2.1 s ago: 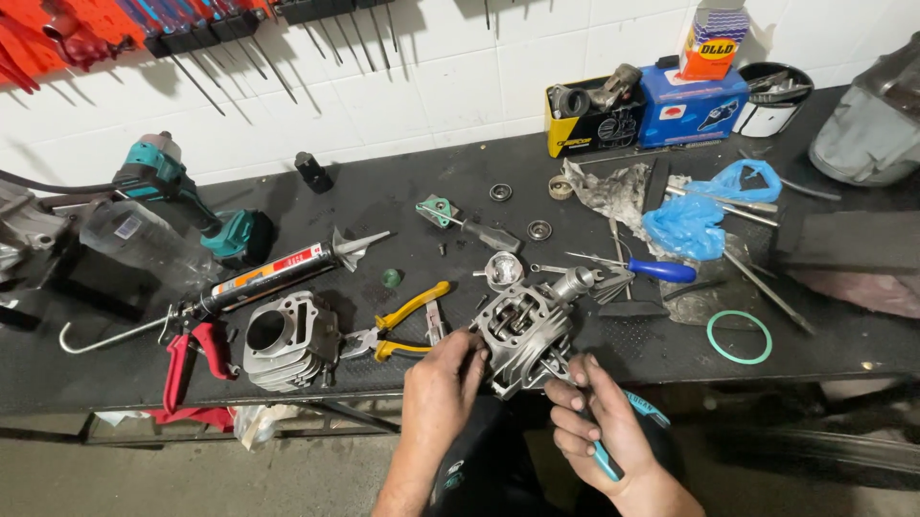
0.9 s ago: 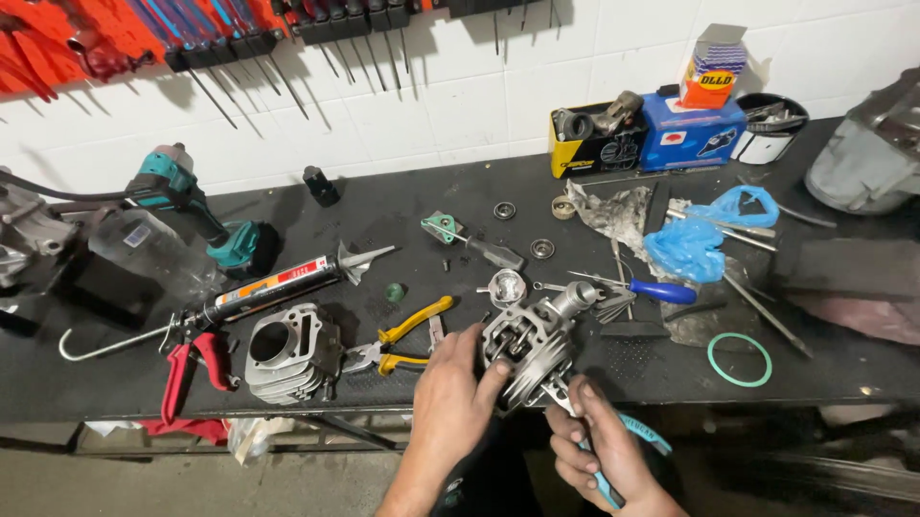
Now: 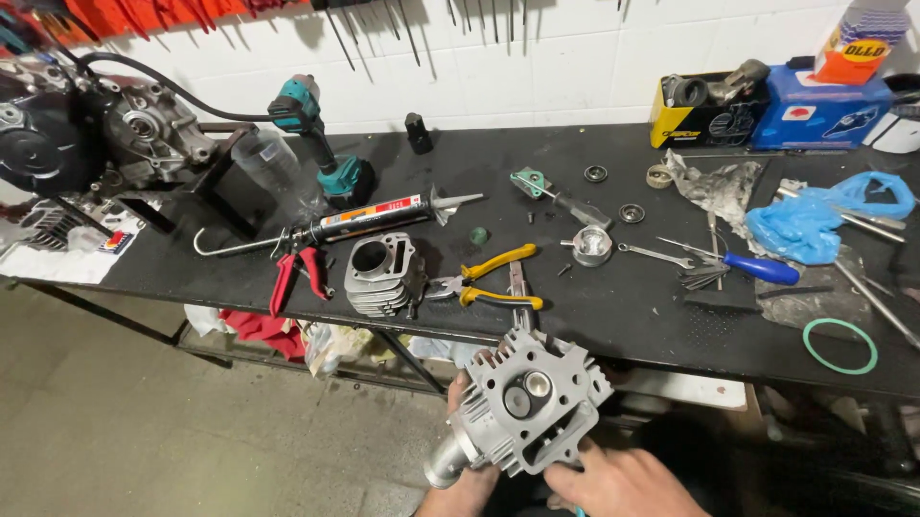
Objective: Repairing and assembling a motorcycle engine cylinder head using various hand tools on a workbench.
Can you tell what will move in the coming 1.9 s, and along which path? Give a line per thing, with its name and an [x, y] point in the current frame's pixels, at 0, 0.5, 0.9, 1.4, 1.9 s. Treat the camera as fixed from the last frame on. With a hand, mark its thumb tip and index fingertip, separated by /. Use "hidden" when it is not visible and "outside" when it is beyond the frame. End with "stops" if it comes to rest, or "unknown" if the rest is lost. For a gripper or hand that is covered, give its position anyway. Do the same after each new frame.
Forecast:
silver cylinder head with intake pipe: [526, 402] [525, 397] [510, 345] [525, 410] [544, 501]
teal-handled pliers: [575, 506] [570, 505] [559, 472] outside outside
left hand: [462, 377]/[488, 358] [466, 438]/[489, 424] [448, 434]/[467, 425] [465, 461]/[491, 454] [468, 467]/[501, 466]
right hand: [565, 507]/[561, 482] [554, 504]/[558, 483] [537, 480]/[547, 452] outside/[541, 498] outside

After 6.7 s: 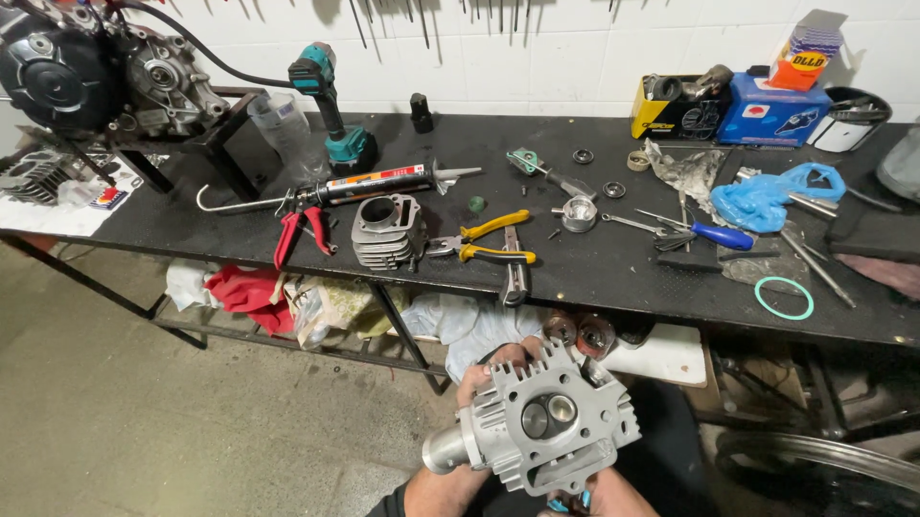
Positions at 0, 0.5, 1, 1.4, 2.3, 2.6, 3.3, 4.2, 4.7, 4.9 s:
silver cylinder head with intake pipe: hidden hidden [550, 401] [546, 404] [553, 374] [606, 395] [595, 374] [611, 386] [574, 370] [574, 369]
teal-handled pliers: [569, 503] [567, 500] [571, 489] [570, 495] [592, 474] [675, 488] [687, 469] [728, 445] [692, 453] [671, 451]
right hand: [556, 496]/[563, 438] [550, 514]/[543, 469] [548, 511]/[551, 494] [550, 511]/[541, 477] [572, 484]/[572, 473] [675, 488]/[607, 437] [671, 396]/[613, 437] [725, 419]/[693, 398] [730, 456]/[683, 418] [749, 460]/[677, 421]

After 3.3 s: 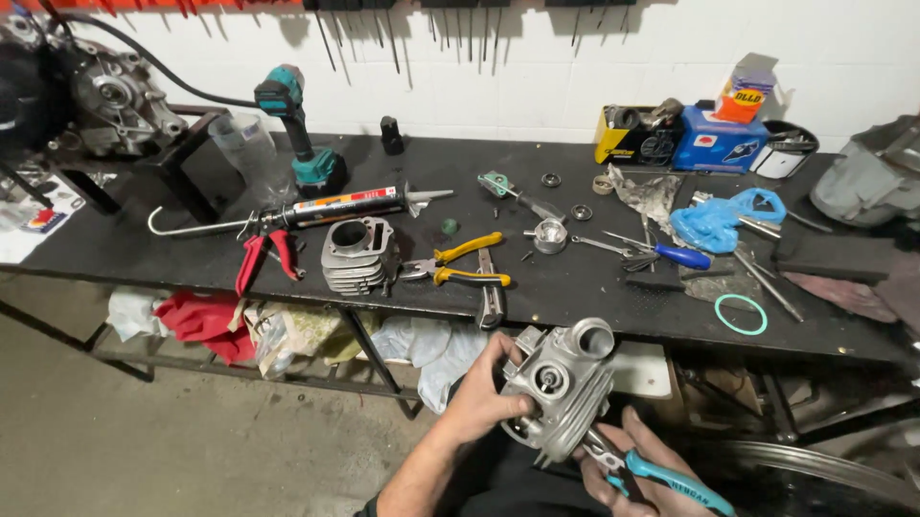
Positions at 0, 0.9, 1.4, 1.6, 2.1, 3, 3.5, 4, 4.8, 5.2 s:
silver cylinder head with intake pipe: [558, 391] [574, 401] [538, 388] [538, 387] [515, 384] [540, 401] [550, 405] stops
teal-handled pliers: [647, 477] [681, 449] [650, 460] [631, 460] [588, 455] [632, 481] [646, 481] stops
left hand: [539, 414]/[520, 367] [537, 409]/[532, 388] [497, 393]/[495, 367] [496, 392]/[494, 367] [461, 383]/[483, 346] [489, 402]/[494, 342] [512, 385]/[511, 341] stops
right hand: [628, 407]/[577, 452] [677, 425]/[647, 407] [684, 460]/[640, 427] [701, 463]/[635, 430] [647, 460]/[579, 425] [623, 463]/[595, 435] [602, 473]/[594, 490] [602, 482]/[592, 489] stops

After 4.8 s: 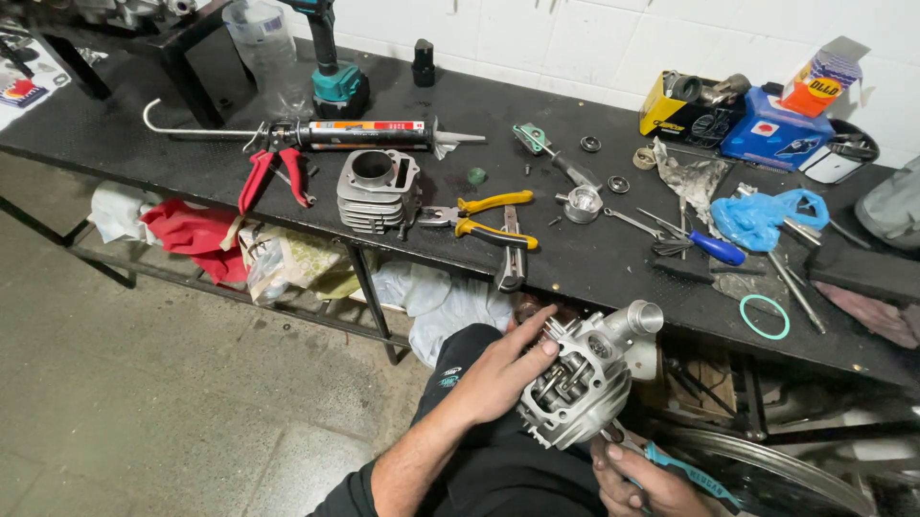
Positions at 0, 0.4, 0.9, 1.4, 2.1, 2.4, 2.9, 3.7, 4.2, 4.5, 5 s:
silver cylinder head with intake pipe: [578, 379] [578, 377] [576, 382] [579, 384] [578, 386] [575, 383] [575, 384] [582, 393] [588, 391] [588, 399] [587, 389]
teal-handled pliers: [655, 460] [654, 460] [653, 464] [637, 476] [640, 473] [637, 475] [631, 475] [635, 491] [622, 476] [619, 478] [625, 490]
left hand: [550, 346]/[550, 308] [549, 345]/[552, 308] [549, 345]/[550, 310] [544, 359]/[556, 307] [551, 364]/[553, 308] [548, 360]/[555, 309] [551, 357]/[557, 313] [528, 395]/[561, 318] [545, 399]/[569, 320] [553, 400]/[575, 321] [546, 378]/[571, 315]
right hand: [608, 450]/[598, 463] [605, 453]/[598, 460] [605, 449]/[597, 459] [609, 455]/[598, 459] [589, 457]/[582, 469] [584, 461]/[578, 462] [612, 451]/[592, 474] [638, 473]/[608, 494] [634, 454]/[615, 484] [614, 448]/[617, 491] [605, 451]/[607, 487]

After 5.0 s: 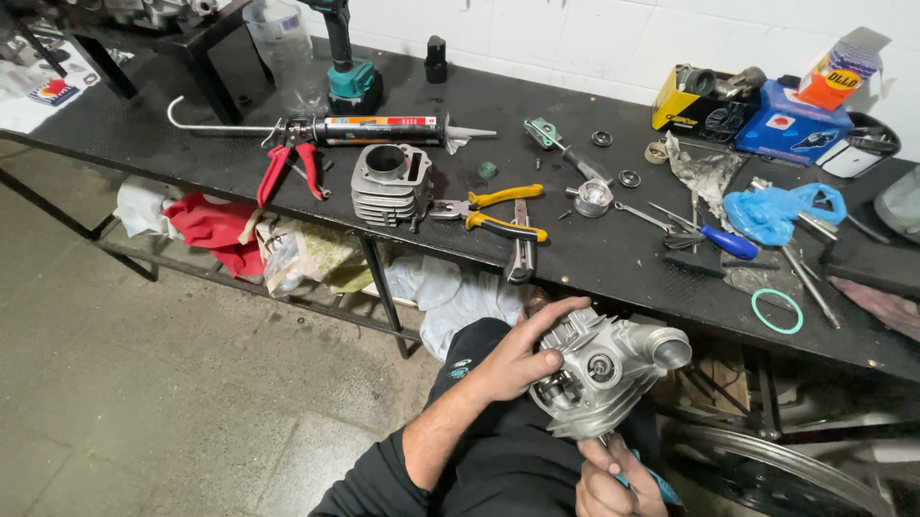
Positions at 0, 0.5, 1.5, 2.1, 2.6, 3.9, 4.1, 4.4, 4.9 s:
silver cylinder head with intake pipe: [598, 373] [596, 372] [614, 357] [586, 371] [589, 373] [590, 414] [602, 422] [611, 427] [622, 424]
teal-handled pliers: [635, 475] [632, 470] [652, 463] [625, 468] [629, 475] [579, 494] [579, 497] hidden hidden
left hand: [557, 361]/[583, 302] [553, 360]/[580, 302] [532, 329]/[577, 280] [530, 341]/[569, 287] [534, 343]/[569, 293] [550, 378]/[593, 328] [561, 390]/[601, 334] [573, 396]/[607, 339] [591, 395]/[614, 333]
right hand: [615, 437]/[617, 472] [614, 441]/[610, 472] [607, 434]/[615, 421] [587, 454]/[601, 441] [598, 456]/[591, 431] [579, 504]/[558, 446] [572, 499]/[562, 449] [576, 496]/[559, 457] [578, 493]/[563, 443]

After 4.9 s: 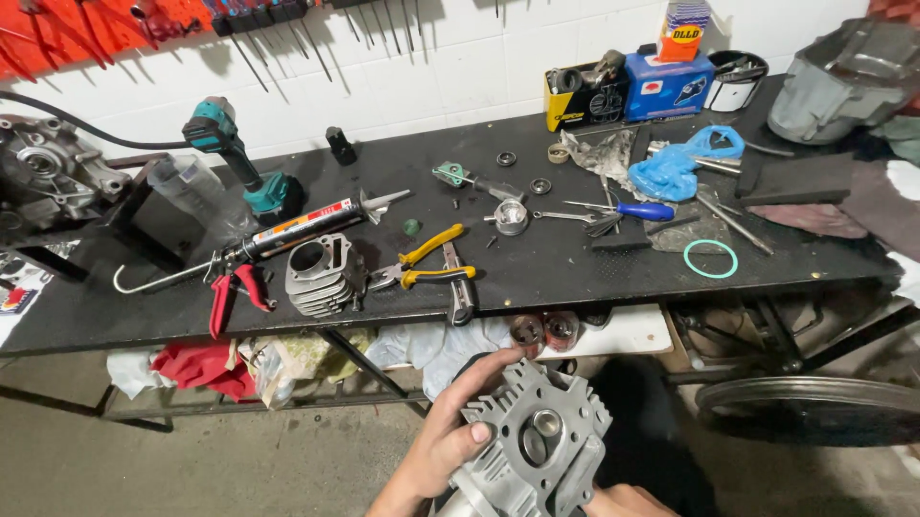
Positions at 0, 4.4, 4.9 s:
silver cylinder head with intake pipe: [535, 445] [509, 456] [510, 455]
left hand: [484, 433]/[519, 355] [443, 450]/[512, 384] [447, 454]/[512, 384]

